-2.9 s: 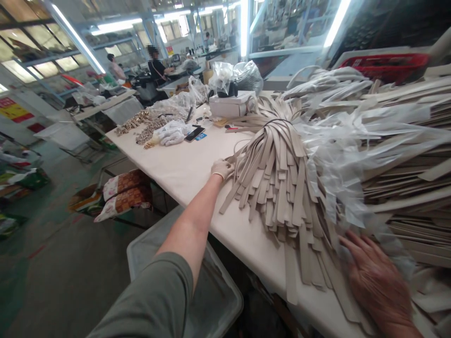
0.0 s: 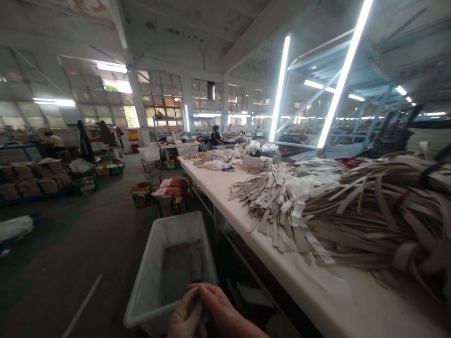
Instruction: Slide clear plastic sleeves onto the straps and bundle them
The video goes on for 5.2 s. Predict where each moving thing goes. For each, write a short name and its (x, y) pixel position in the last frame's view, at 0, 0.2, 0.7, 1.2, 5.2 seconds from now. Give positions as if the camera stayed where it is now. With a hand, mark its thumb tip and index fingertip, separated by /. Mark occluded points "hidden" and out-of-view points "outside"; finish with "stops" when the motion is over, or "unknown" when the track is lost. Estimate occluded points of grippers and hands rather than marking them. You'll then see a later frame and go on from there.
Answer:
clear plastic sleeve: hidden hidden (189, 312) (176, 296) outside
left hand: (203, 304)/(202, 291) (192, 306)/(189, 293) outside (149, 329)/(152, 331) outside
right hand: (199, 289)/(187, 294) (187, 307)/(189, 315) (200, 257)/(203, 258) (196, 247)/(199, 247) (185, 287)/(193, 288)

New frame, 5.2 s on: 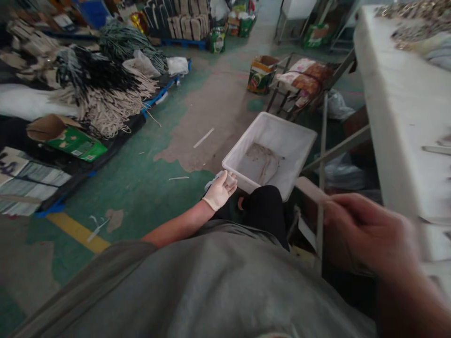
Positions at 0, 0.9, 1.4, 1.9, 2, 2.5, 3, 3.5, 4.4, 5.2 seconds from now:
clear plastic sleeve: (212, 182) (223, 185) (215, 178) (218, 179) (213, 180) (225, 179) (236, 182) (250, 199) (255, 225) (277, 184)
beige strap: (312, 192) (248, 197) (240, 190) (247, 189) (258, 195) (266, 208) (258, 201) (272, 221) (257, 205) (277, 184)
left hand: (225, 172)/(228, 174) (236, 181)/(236, 182) (234, 181)/(236, 181) (233, 178)/(236, 179) (226, 176)/(230, 176) (230, 179)/(235, 179) (241, 185)/(247, 185) (231, 175)/(242, 180) (263, 200)/(266, 204) (239, 199)/(240, 192)
right hand: (307, 204)/(306, 207) (243, 191)/(245, 196) (246, 190)/(247, 177) (245, 188)/(244, 176) (254, 193)/(252, 180) (256, 216)/(251, 201) (252, 197)/(247, 198) (308, 236)/(299, 234) (324, 166)/(310, 164) (320, 160)/(310, 160)

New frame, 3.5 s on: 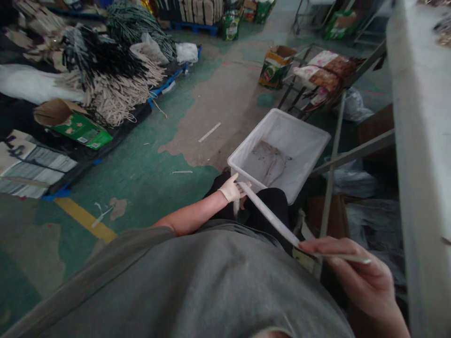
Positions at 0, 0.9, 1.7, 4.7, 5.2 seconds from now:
clear plastic sleeve: (255, 200) (252, 224) (277, 187) (281, 174) (281, 174)
beige strap: (276, 223) (255, 205) (277, 187) (281, 174) (281, 174)
left hand: (238, 174)/(249, 181) (273, 206)/(275, 210) (245, 201)/(247, 193) unknown
right hand: (323, 252)/(313, 249) (348, 177)/(330, 173) (342, 170)/(330, 168) unknown

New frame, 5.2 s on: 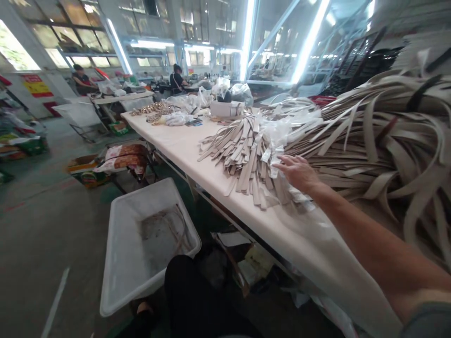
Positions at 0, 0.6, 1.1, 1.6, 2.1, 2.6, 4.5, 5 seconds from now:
clear plastic sleeve: hidden (292, 196) (254, 285) (153, 311) (131, 302) (166, 294) hidden hidden
beige strap: hidden hidden hidden hidden hidden hidden (385, 155) (289, 238)
right hand: (285, 169)/(274, 166) (282, 168)/(278, 167) (198, 296)/(190, 304) (175, 229)/(176, 232) (150, 274)/(160, 287) (160, 238)/(160, 252) (377, 148)/(360, 143) unknown

